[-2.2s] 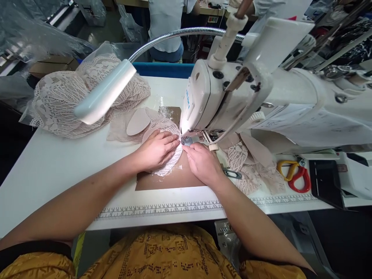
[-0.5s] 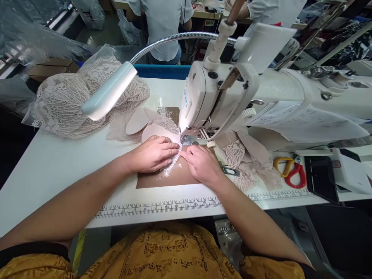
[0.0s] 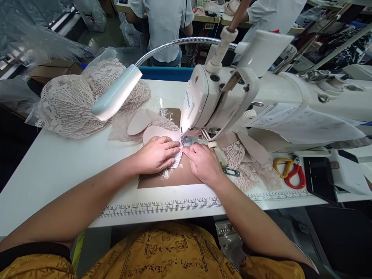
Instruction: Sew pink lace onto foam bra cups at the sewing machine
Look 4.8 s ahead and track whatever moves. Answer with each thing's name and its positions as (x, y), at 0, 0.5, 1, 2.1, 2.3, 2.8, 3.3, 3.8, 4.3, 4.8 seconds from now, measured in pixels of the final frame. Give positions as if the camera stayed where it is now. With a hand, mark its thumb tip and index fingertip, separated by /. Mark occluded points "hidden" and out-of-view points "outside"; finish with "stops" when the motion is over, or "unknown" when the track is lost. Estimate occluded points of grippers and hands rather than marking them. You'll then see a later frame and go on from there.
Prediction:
pink lace foam bra cup: (163, 141) (163, 141) (163, 141) (163, 139) (163, 138) (163, 133) (162, 130) (162, 130) (160, 132) (166, 154)
left hand: (175, 160)/(182, 151) (173, 159)/(179, 153) (172, 162)/(181, 159) (176, 154)/(181, 149) (176, 154)/(182, 148) (176, 152)/(183, 148) (175, 149)/(182, 144) (174, 149)/(181, 142) (174, 151)/(173, 143) (179, 162)/(182, 154)
right hand: (192, 156)/(182, 150) (190, 159)/(180, 156) (189, 160)/(179, 159) (189, 163)/(181, 163) (189, 162)/(182, 161) (192, 155)/(183, 150) stops

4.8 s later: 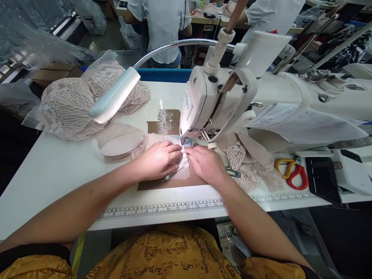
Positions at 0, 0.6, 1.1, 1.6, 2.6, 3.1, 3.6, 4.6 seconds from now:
pink lace foam bra cup: (166, 156) (166, 149) (163, 143) (157, 134) (163, 172) (160, 174) (160, 182) (168, 174)
small dark thread snips: (233, 173) (233, 173) (233, 173) (233, 173) (215, 169) (222, 163) (183, 162) (188, 171)
left hand: (179, 164)/(182, 155) (176, 155)/(182, 148) (173, 150)/(180, 143) (169, 142)/(172, 135) (163, 175)/(170, 153) (160, 157)/(164, 149) (166, 160)/(166, 162) (158, 149)/(163, 138)
right hand: (192, 155)/(184, 152) (192, 159)/(184, 156) (191, 160)/(182, 155) (186, 155)/(180, 148) (225, 175)/(216, 166) (226, 169)/(218, 156) (176, 166)/(176, 166) (190, 169)/(181, 165)

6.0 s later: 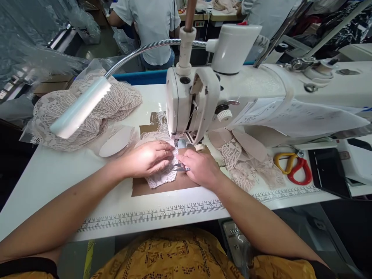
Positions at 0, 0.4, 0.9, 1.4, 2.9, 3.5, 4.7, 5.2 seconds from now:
pink lace foam bra cup: (157, 159) (157, 159) (157, 155) (157, 152) (155, 197) (161, 198) (167, 198) (169, 204)
left hand: (168, 163)/(174, 156) (169, 165)/(177, 154) (168, 162)/(177, 154) (166, 159)/(176, 150) (148, 193)/(158, 180) (169, 176)/(168, 168) (159, 183)/(163, 176) (160, 175)/(166, 159)

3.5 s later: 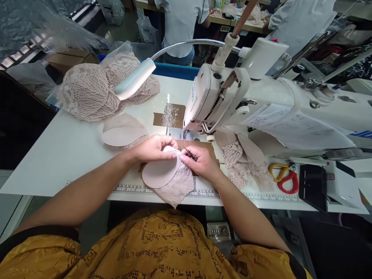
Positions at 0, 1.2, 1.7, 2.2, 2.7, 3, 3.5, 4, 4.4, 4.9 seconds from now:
pink lace foam bra cup: (167, 175) (171, 176) (173, 182) (174, 187) (173, 182) (173, 183) (174, 183) (173, 184) (192, 194) (187, 187)
pink lace foam bra cup: (124, 133) (124, 133) (124, 133) (124, 133) (124, 133) (124, 133) (124, 133) (142, 143) (141, 161) (145, 163)
small dark thread snips: (191, 154) (190, 155) (188, 156) (190, 162) (190, 155) (188, 158) (187, 156) (175, 180) (193, 154) (171, 147)
left hand: (178, 158)/(177, 152) (168, 162)/(171, 159) (171, 155)/(177, 144) (177, 162)/(173, 163) (178, 156)/(176, 159) (179, 160)/(180, 161) (180, 160)/(180, 163) (152, 135)/(153, 124) (157, 137)/(154, 142) (162, 152)/(169, 141)
right hand: (180, 156)/(181, 158) (180, 158)/(182, 159) (178, 159)/(180, 161) (180, 165)/(179, 165) (186, 158)/(178, 150) (182, 162)/(175, 154) (183, 157)/(176, 153) (182, 178)/(175, 181) (183, 160)/(179, 153) (163, 151)/(171, 157)

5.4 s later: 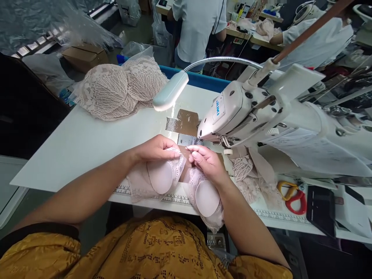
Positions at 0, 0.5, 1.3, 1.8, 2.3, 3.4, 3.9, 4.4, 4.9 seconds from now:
pink lace foam bra cup: (158, 175) (159, 179) (161, 175) (159, 175) (162, 170) (163, 178) (163, 178) (166, 177) (167, 174)
small dark thread snips: (191, 151) (188, 156) (189, 162) (188, 156) (189, 150) (179, 157) (185, 159) (186, 154) (185, 153)
left hand: (180, 157)/(175, 160) (183, 158)/(175, 162) (159, 159)/(158, 159) (175, 159)/(174, 157) (181, 154)/(180, 157) (182, 165)/(169, 165) (179, 163)/(176, 165) (175, 160)/(178, 155) (181, 159)/(179, 161)
right hand: (192, 152)/(185, 149) (182, 159)/(179, 153) (180, 162)/(186, 169) (179, 159)/(181, 161) (191, 151)/(182, 147) (179, 161)/(179, 159) (177, 163)/(175, 154) (180, 158)/(182, 162) (184, 155)/(180, 153)

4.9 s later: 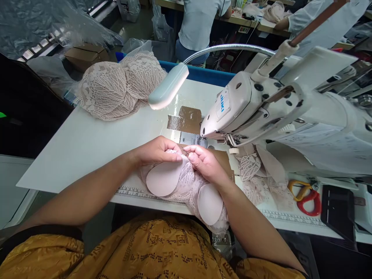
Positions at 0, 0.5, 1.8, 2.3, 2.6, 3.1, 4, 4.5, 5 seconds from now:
pink lace foam bra cup: (210, 204) (210, 204) (210, 204) (210, 204) (210, 204) (210, 204) (202, 195) (109, 70) (135, 76)
pink lace foam bra cup: (166, 177) (166, 178) (166, 181) (167, 179) (168, 179) (168, 179) (144, 187) (76, 82) hidden
small dark thread snips: (187, 153) (185, 158) (185, 155) (186, 155) (186, 157) (185, 154) (229, 181) hidden hidden
left hand: (183, 159)/(181, 161) (184, 161)/(176, 164) (184, 163)/(170, 162) (180, 158)/(176, 158) (182, 158)/(178, 162) (183, 160)/(172, 163) (149, 173)/(150, 177) (68, 66)/(72, 55) unknown
right hand: (186, 155)/(182, 152) (184, 162)/(182, 159) (183, 157)/(182, 157) (184, 157)/(185, 157) (184, 160)/(184, 158) (184, 157)/(184, 158) (214, 178)/(214, 180) (132, 84)/(122, 62) (196, 149)/(186, 141)

